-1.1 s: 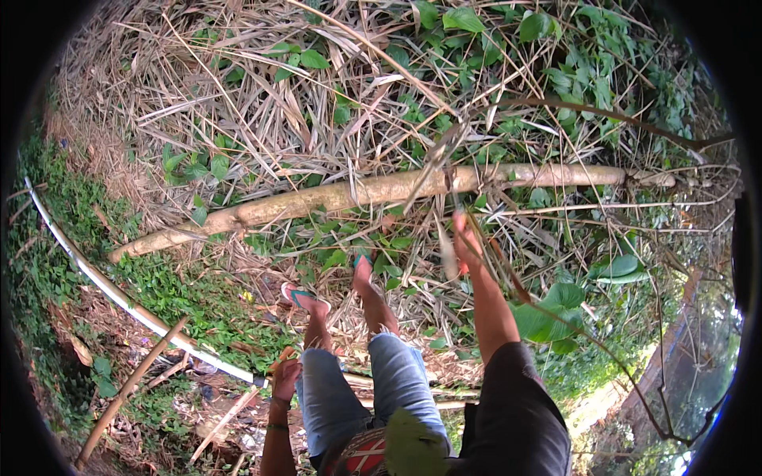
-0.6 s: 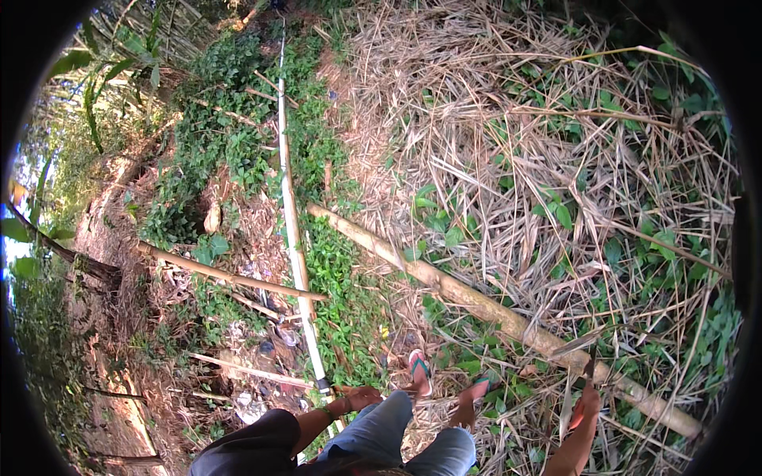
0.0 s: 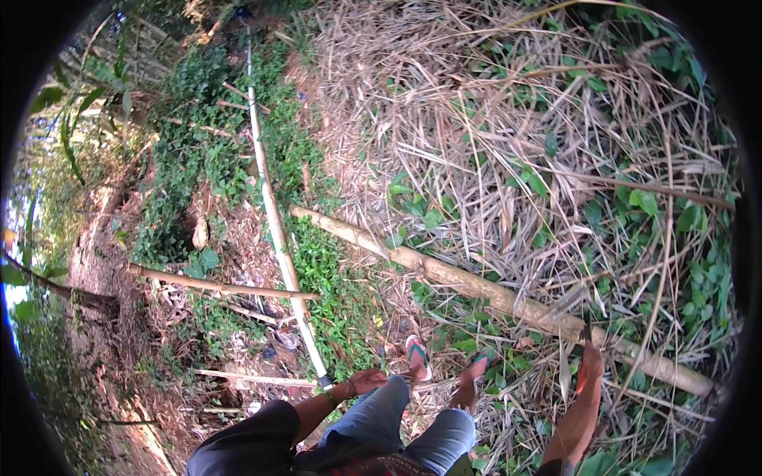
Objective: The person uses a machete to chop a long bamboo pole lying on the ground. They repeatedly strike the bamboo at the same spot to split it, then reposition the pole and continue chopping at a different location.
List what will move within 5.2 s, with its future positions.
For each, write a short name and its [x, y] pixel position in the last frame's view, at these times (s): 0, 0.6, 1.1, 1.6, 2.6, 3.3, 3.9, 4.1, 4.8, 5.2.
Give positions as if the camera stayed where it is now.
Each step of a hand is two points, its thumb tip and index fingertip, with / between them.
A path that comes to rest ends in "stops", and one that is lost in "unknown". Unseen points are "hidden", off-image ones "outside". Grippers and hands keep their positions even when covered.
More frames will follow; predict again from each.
machete with orange handle: [587, 337] [577, 357] [690, 279] [581, 350] [600, 336] [598, 342] [586, 348] [659, 283] [649, 300] [579, 355]
thin dry branch: [664, 256] [664, 256] [583, 261] [483, 265] [454, 234] [438, 212] [435, 216] [442, 220] [449, 233] [438, 224]
left hand: [387, 383]/[387, 381] [388, 346]/[385, 329] [512, 350]/[507, 337] [493, 300]/[489, 293] [551, 261]/[540, 256] [535, 232]/[521, 228] [536, 240]/[523, 237] [543, 242]/[531, 238] [542, 253]/[528, 248] [538, 252]/[526, 249]
right hand: [589, 341]/[581, 355] [572, 366]/[556, 383] [665, 326]/[646, 339] [580, 358]/[561, 372] [600, 350]/[597, 368] [594, 356]/[581, 376] [584, 356]/[570, 374] [643, 319]/[626, 338] [629, 348]/[612, 367] [567, 372]/[557, 389]

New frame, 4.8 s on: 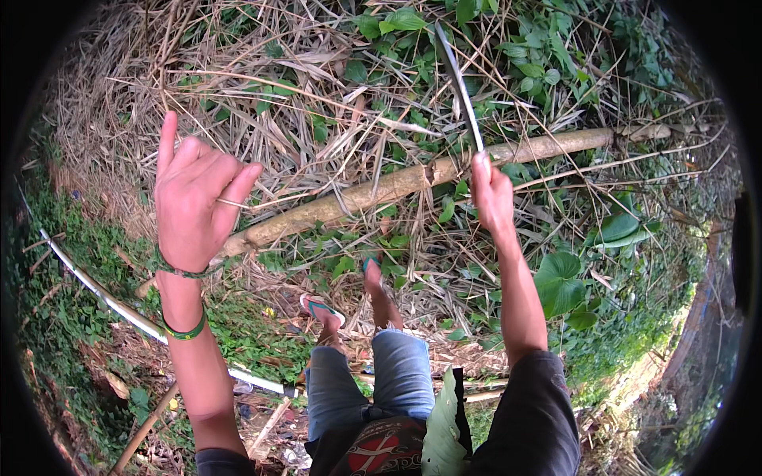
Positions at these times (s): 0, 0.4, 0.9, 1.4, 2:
machete with orange handle: [464, 105] [439, 198] [472, 141] [481, 85] [463, 108]
thin dry branch: [231, 203] [244, 200] [260, 181] [259, 186] [246, 191]
left hand: [255, 165]/[234, 177] [264, 165]/[246, 174] [286, 149]/[265, 156] [282, 151]/[264, 160] [268, 153]/[247, 164]
right hand: [478, 160]/[476, 188] [440, 219]/[447, 238] [461, 185]/[460, 193] [476, 116]/[466, 143] [472, 159]/[474, 183]

